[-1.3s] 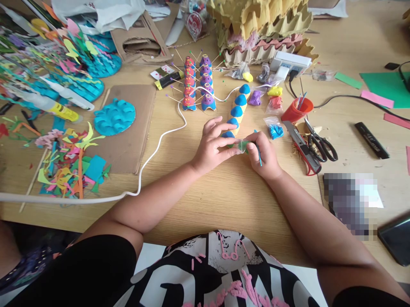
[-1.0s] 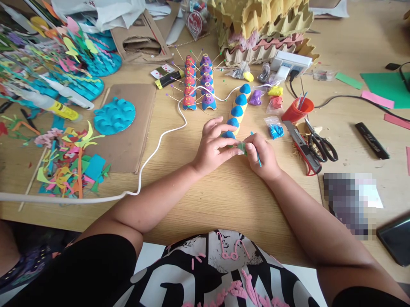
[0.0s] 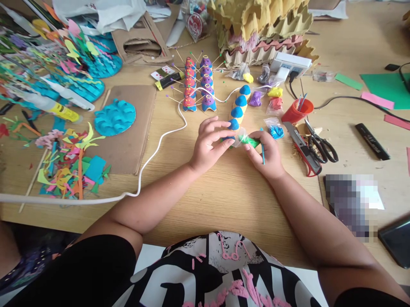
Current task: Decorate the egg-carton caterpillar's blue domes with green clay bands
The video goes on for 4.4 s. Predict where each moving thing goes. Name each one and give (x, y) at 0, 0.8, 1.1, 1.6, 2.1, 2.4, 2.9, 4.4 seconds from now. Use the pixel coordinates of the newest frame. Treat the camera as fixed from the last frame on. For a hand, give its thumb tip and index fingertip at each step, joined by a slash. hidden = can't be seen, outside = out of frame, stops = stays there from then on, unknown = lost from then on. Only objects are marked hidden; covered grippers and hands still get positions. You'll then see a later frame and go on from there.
clear bag of green clay: (247, 141) (247, 140) (247, 141) (245, 144) (244, 145) (244, 142) (241, 145) (244, 158)
thin blue sculpting tool: (263, 150) (263, 150) (263, 150) (260, 151) (258, 153) (260, 150) (258, 153) (257, 157)
left hand: (233, 140)/(234, 136) (230, 138)/(230, 141) (234, 142)/(233, 138) (237, 146)/(235, 138) (235, 144)/(233, 140) (234, 143)/(233, 137) (234, 145)/(236, 140) (241, 154)/(240, 150)
right hand: (241, 147)/(246, 143) (240, 147)/(248, 139) (241, 148)/(247, 142) (237, 152)/(243, 142) (235, 154)/(241, 144) (241, 146)/(243, 141) (244, 147)/(242, 147) (240, 156)/(243, 165)

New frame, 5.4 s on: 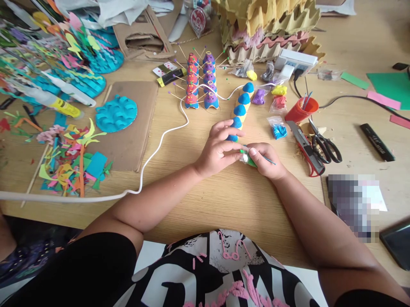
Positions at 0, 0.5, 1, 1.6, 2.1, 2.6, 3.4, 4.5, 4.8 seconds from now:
clear bag of green clay: (248, 159) (246, 153) (254, 143) (258, 141) (252, 143) (246, 147) (249, 143) (250, 140) (250, 139)
thin blue sculpting tool: (264, 157) (262, 156) (274, 152) (278, 153) (268, 151) (265, 152) (266, 150) (262, 151) (261, 152)
small piece of green clay: hidden (240, 148) (234, 138) (221, 128) (229, 138) (232, 143) (231, 143) (229, 144) (231, 147)
left hand: (243, 154)/(240, 150) (242, 150)/(241, 146) (237, 141)/(236, 138) (226, 131)/(227, 121) (239, 140)/(240, 136) (243, 145)/(245, 140) (244, 148)/(245, 140) (240, 144)/(245, 137) (243, 147)/(249, 138)
right hand: (247, 149)/(252, 163) (248, 145)/(249, 158) (265, 132)/(264, 151) (268, 131)/(267, 150) (258, 135)/(254, 150) (251, 141)/(245, 149) (253, 138)/(247, 145) (239, 151)/(243, 136) (246, 150)/(241, 136)

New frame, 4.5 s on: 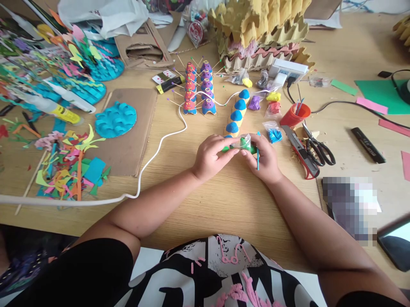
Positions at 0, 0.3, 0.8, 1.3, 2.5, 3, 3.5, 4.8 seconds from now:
clear bag of green clay: (246, 144) (245, 144) (247, 143) (245, 146) hidden (267, 137) stops
small piece of green clay: (226, 148) (228, 151) (227, 148) (226, 151) hidden (238, 147) (246, 139) (241, 146)
egg-carton strip with blue domes: (236, 115) (236, 115) (236, 115) (236, 115) (236, 115) (236, 115) (236, 121) (236, 128)
left hand: (237, 149)/(241, 141) (239, 151)/(245, 143) (241, 152)/(238, 141) (237, 149)/(235, 152) (234, 146)/(240, 138) (234, 151)/(243, 135) (230, 140)/(232, 131) (238, 147)/(237, 145)
right hand: (236, 155)/(239, 140) (242, 154)/(237, 140) (245, 146)/(243, 145) (243, 148)/(239, 150) (243, 149)/(243, 142) (238, 150)/(240, 150) (244, 140)/(246, 143) (235, 154)/(234, 142)

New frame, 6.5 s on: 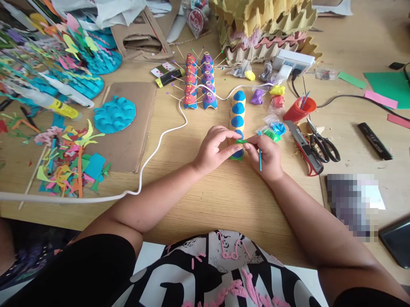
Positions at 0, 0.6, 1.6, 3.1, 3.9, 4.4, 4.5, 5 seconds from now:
left hand: (241, 147)/(239, 139) (239, 141)/(240, 140) (243, 149)/(240, 142) (237, 140)/(233, 144) (237, 140)/(233, 141) (238, 140)/(231, 147) (238, 140)/(230, 148) (239, 142)/(236, 140)
right hand: (241, 146)/(243, 148) (242, 146)/(242, 146) (242, 146)/(243, 151) (236, 149)/(237, 142) (238, 147)/(239, 140) (240, 147)/(238, 146) stops

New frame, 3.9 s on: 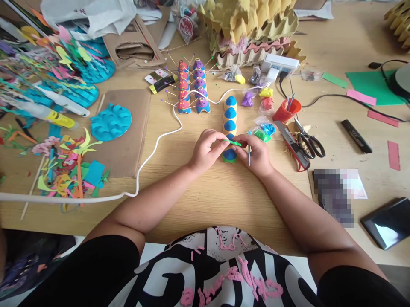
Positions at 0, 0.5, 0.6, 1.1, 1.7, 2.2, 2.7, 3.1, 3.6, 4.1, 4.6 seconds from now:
left hand: (230, 142)/(226, 142) (230, 142)/(225, 148) (230, 142)/(224, 149) (231, 143)/(229, 142) (230, 143)/(228, 145) (234, 148)/(231, 143) (232, 145)/(230, 143) (232, 145)/(228, 149) (231, 143)/(228, 144) (232, 144)/(228, 146) (231, 143)/(226, 152)
right hand: (230, 148)/(232, 141) (232, 148)/(231, 147) (232, 148)/(232, 148) (235, 145)/(234, 147) (231, 149)/(233, 145) (231, 149)/(233, 145) (230, 149)/(232, 146) (232, 148)/(235, 152) (230, 149)/(233, 146) (234, 146)/(235, 149) (235, 146)/(236, 155)

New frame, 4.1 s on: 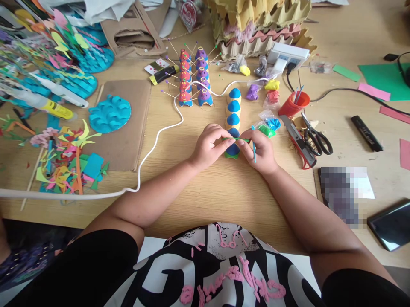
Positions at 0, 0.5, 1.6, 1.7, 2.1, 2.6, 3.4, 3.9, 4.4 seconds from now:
left hand: (235, 139)/(231, 141) (234, 137)/(228, 147) (234, 138)/(234, 134) (233, 139)/(234, 133) (234, 138)/(231, 137) (232, 135)/(228, 142) (234, 138)/(232, 136) (234, 137)/(231, 137) (234, 137)/(230, 140)
right hand: (238, 141)/(238, 144) (239, 140)/(239, 150) (233, 143)/(237, 139) (233, 142)/(238, 139) (232, 142)/(238, 141) (240, 137)/(239, 145) (232, 146)/(234, 136) (234, 142)/(237, 140) (238, 139)/(239, 145)

